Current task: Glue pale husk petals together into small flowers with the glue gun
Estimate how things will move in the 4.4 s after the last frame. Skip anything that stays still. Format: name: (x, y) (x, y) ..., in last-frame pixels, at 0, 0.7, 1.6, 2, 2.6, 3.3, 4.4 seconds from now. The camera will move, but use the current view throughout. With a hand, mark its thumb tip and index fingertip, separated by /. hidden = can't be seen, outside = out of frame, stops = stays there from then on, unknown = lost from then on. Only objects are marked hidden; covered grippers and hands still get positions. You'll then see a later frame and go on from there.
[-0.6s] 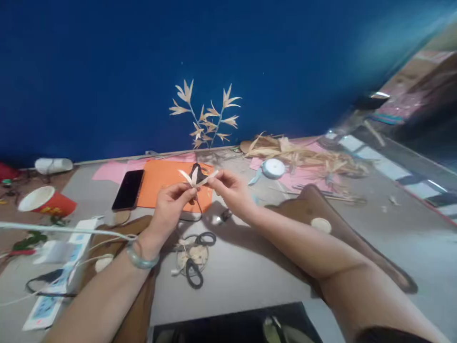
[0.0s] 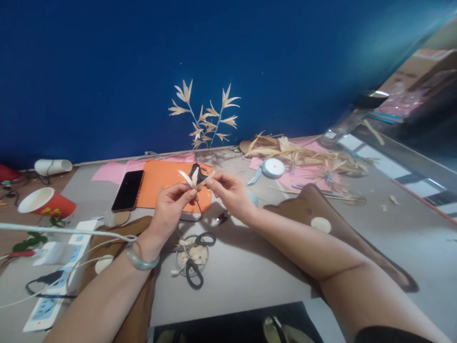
left hand: (196, 191)/(195, 196) (201, 191)/(197, 192) (201, 195)/(197, 196) (202, 195)/(198, 195) (201, 194)/(198, 194) (203, 195)/(197, 191) (194, 188)/(191, 188)

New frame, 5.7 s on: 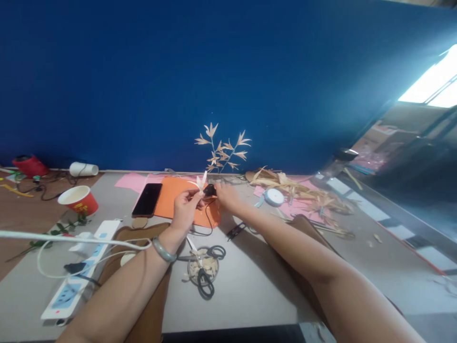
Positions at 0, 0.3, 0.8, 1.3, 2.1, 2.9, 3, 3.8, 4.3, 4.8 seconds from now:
black hot glue gun: hidden (237, 182) (235, 194) (231, 199) (231, 202) stops
left hand: (204, 191)/(201, 192) (203, 191)/(200, 192) (209, 193)/(207, 196) (209, 195)/(209, 199) stops

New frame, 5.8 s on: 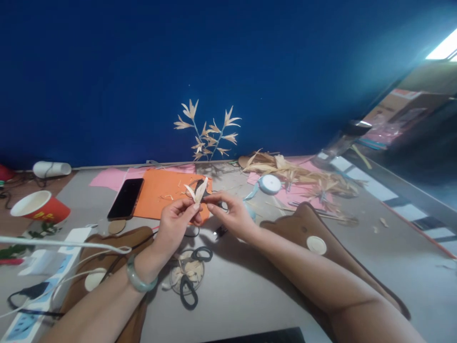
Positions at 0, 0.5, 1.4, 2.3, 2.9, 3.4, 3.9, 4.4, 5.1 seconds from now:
small pale husk flower: (198, 195) (206, 202) stops
left hand: (199, 203)/(200, 208) (210, 211)/(204, 214) (212, 214)/(205, 214) (210, 213)/(205, 214) (210, 214)/(207, 214) stops
right hand: (208, 204)/(204, 199) (209, 205)/(209, 211) (210, 206)/(212, 216) stops

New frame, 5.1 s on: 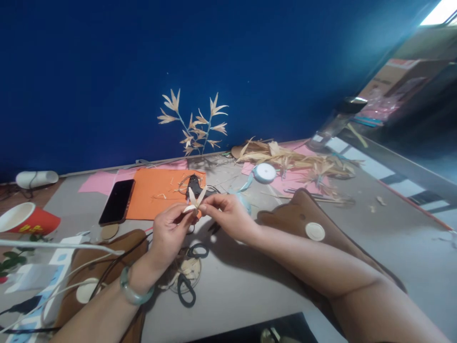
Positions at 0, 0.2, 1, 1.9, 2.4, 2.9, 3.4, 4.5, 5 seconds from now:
small pale husk flower: (196, 202) (195, 202) (185, 192) (181, 191) (182, 192) (184, 195) (189, 199) (187, 202) (167, 186)
left hand: (197, 213)/(198, 214) (197, 213)/(198, 213) (191, 203)/(189, 205) (189, 202)/(186, 205) (189, 201)/(186, 205) (191, 205)/(187, 207) (197, 210)/(195, 213) (197, 211)/(194, 212) (179, 195)/(177, 196)
right hand: (198, 205)/(200, 214) (198, 205)/(200, 213) (204, 196)/(197, 200) (205, 201)/(206, 215) (199, 203)/(199, 212) (194, 216)/(195, 211) (196, 213)/(197, 215) stops

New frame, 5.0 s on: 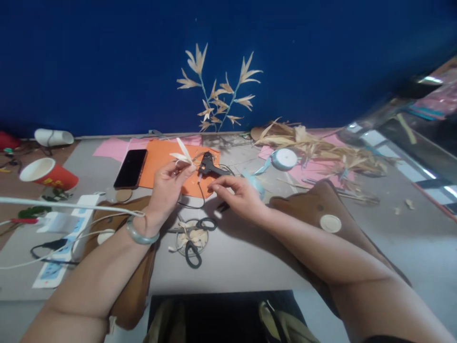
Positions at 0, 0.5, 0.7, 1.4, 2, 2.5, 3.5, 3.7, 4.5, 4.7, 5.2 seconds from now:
small pale husk flower: (186, 156) (188, 158) (191, 158) stops
left hand: (197, 167)/(194, 168) (199, 168)/(196, 171) (202, 170)/(197, 174) (203, 170)/(198, 174) (203, 170)/(199, 173) (204, 172)/(200, 174) (206, 174)/(200, 176) (206, 173)/(201, 176) (205, 173)/(200, 175) (205, 173)/(200, 174) (200, 170)/(197, 176)
right hand: (212, 185)/(209, 190) (206, 202)/(209, 214) (210, 199)/(218, 215) (206, 201)/(214, 215) (198, 234)/(199, 235) (200, 214)/(197, 227) (210, 191)/(208, 208) (210, 197)/(223, 212) (198, 234)/(203, 235) (200, 232)/(203, 235) (218, 177)/(221, 184)

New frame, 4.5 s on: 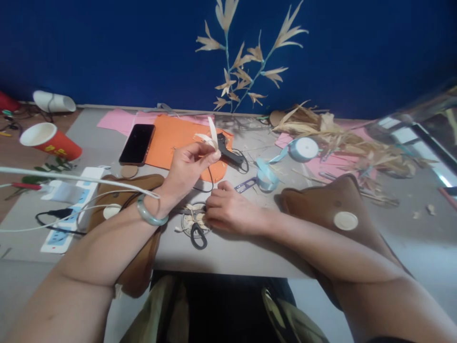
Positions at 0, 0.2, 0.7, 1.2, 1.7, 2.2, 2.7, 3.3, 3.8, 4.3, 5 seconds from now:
small pale husk flower: (212, 138) (212, 139) (210, 139) (222, 148) (221, 150) (228, 166) (230, 169) (233, 174) (231, 173) (229, 169) (232, 168)
pale husk petal: hidden hidden (226, 168) (236, 156) (228, 164) (227, 178) (224, 185) (233, 191) (236, 187) stops
left hand: (223, 154)/(216, 156) (223, 154)/(216, 155) (217, 150)/(213, 157) (231, 164)/(228, 168) (230, 164)/(225, 167) (229, 174)/(228, 175) (227, 178)/(231, 174) (225, 177)/(230, 175) (229, 176)/(227, 169) (226, 175)/(227, 171) (221, 175)/(228, 169)
right hand: (206, 218)/(210, 220) (209, 216)/(211, 220) (238, 160)/(238, 168) (249, 150)/(249, 158) (232, 167)/(236, 168) (232, 172)/(230, 164) (249, 159)/(252, 162) (251, 167)/(247, 169) (247, 169)/(243, 169) stops

